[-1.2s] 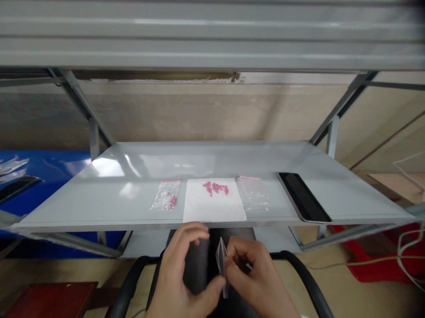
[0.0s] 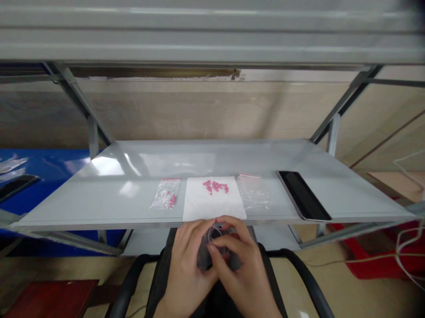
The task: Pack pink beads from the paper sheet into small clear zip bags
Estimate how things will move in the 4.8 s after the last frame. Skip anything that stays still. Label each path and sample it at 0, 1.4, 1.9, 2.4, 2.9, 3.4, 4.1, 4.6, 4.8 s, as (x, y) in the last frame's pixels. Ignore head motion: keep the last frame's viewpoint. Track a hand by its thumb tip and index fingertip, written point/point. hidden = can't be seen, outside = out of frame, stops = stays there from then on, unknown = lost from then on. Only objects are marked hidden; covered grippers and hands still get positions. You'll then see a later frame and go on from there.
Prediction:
small clear zip bag: (216, 243) (227, 288) (221, 253) (190, 184) (193, 185) (193, 185) (195, 184) (216, 225) (220, 234)
left hand: (218, 248)/(217, 222) (218, 265)/(237, 246) (222, 276)/(230, 240) (198, 193)/(201, 177) (197, 193)/(200, 178) (197, 192)/(200, 177) (196, 189)/(200, 175) (223, 229)/(214, 211) (229, 242)/(215, 210)
right hand: (215, 248)/(207, 250) (230, 262)/(228, 273) (259, 260)/(246, 259) (203, 262)/(208, 274) (194, 268)/(201, 278) (194, 270)/(200, 277) (195, 269)/(198, 276) (228, 242)/(233, 217) (226, 235)/(225, 227)

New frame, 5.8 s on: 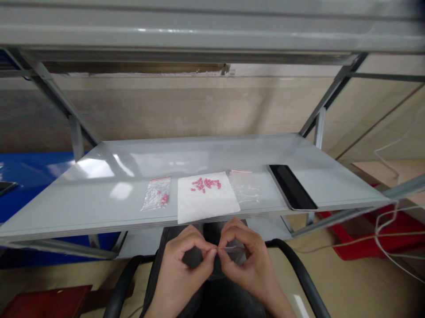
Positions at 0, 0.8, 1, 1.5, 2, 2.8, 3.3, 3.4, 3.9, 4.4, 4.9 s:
small clear zip bag: (224, 256) (217, 246) (235, 238) (250, 183) (244, 186) stops
small clear zip bag: (156, 194) (156, 194) (156, 194) (156, 194) (156, 199) (182, 212) (216, 242) (202, 247) (207, 251) (205, 245) (209, 253)
left hand: (211, 246)/(213, 258) (207, 241)/(206, 251) (220, 225)/(218, 235) (238, 162)/(232, 166) (157, 202)/(156, 196) (152, 222)/(163, 223) (164, 234)/(172, 235) (186, 247)/(186, 255) (206, 244)/(206, 267) (196, 251)/(193, 260) (224, 281)/(212, 225)
right hand: (221, 248)/(221, 254) (226, 237)/(230, 242) (246, 224)/(249, 230) (259, 162)/(254, 161) (178, 206)/(163, 200) (195, 199)/(199, 215) (208, 246)/(216, 250) (198, 262)/(210, 259) (202, 257)/(212, 262) (212, 250)/(223, 260) (217, 250)/(227, 261)

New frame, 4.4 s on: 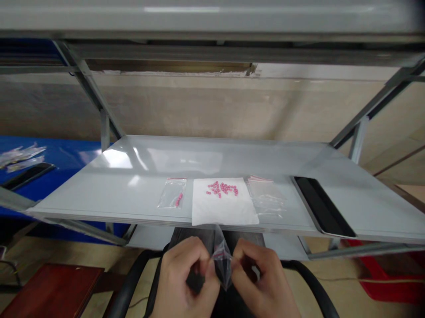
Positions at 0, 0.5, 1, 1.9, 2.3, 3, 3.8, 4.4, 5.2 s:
small clear zip bag: (222, 258) (226, 267) (228, 264) (230, 265) (229, 263) (233, 262) (187, 207) (199, 184) (201, 183)
left hand: (214, 264)/(211, 274) (241, 303)/(233, 238) (230, 282)/(231, 240) (244, 297)/(235, 241) (239, 289)/(234, 240) (239, 273)/(239, 245) (201, 208)/(203, 191) (204, 191)/(207, 180) (203, 189)/(206, 179)
right hand: (230, 265)/(243, 280) (236, 267)/(248, 282) (237, 256)/(248, 276) (237, 256)/(250, 276) (241, 252)/(253, 273) (229, 276)/(219, 266) (228, 230)/(220, 221) stops

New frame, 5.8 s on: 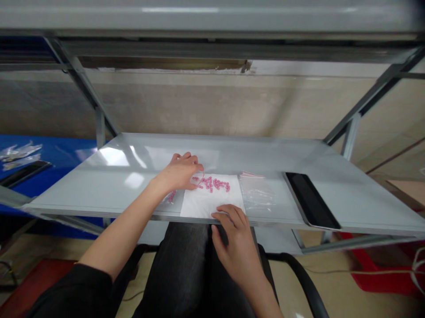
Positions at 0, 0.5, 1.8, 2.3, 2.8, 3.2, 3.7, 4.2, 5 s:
small clear zip bag: (195, 178) (197, 178) (219, 219) (221, 232) (221, 251) (220, 248) (219, 242) (227, 244) (267, 192)
left hand: (195, 184)/(201, 173) (195, 184)/(202, 173) (224, 226)/(224, 199) (211, 229)/(214, 226) (217, 235)/(215, 246) (215, 233)/(213, 243) (211, 230)/(209, 237) (228, 236)/(224, 234) (265, 187)/(265, 178)
right hand: (218, 226)/(211, 218) (219, 226)/(211, 218) (225, 228)/(227, 203) (216, 231)/(214, 235) (222, 239)/(223, 243) (223, 237)/(224, 241) (228, 232)/(230, 237) (238, 235)/(242, 242) (260, 166)/(262, 172)

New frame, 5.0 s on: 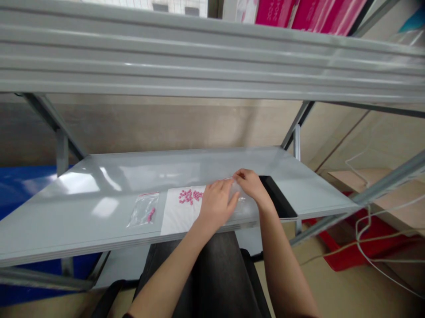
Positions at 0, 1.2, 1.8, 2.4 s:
small clear zip bag: (239, 196) (242, 200) (231, 199) (231, 199)
small clear zip bag: (143, 210) (143, 210) (144, 210) (141, 238)
left hand: (236, 192)/(235, 184) (240, 213)/(238, 191) (146, 237)/(145, 222) (128, 251)/(133, 247)
right hand: (231, 174)/(234, 179) (249, 179)/(245, 179) (149, 233)/(140, 223) (161, 259)/(150, 277)

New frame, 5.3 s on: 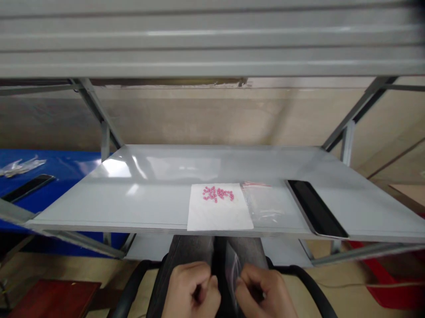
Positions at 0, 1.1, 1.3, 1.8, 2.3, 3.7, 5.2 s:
small clear zip bag: (232, 272) (221, 304) (219, 304) (183, 204) (192, 185) (195, 184) (226, 253)
left hand: (216, 276)/(202, 303) (218, 309)/(233, 274) (216, 307)/(231, 274) (198, 212)/(194, 197) (198, 193)/(199, 181) (200, 191)/(201, 179) (223, 239)/(224, 249)
right hand: (234, 283)/(252, 301) (228, 317)/outside outside/(232, 313) (212, 246)/(209, 225) (199, 253)/(197, 225) (202, 249)/(197, 224) (229, 247)/(229, 250)

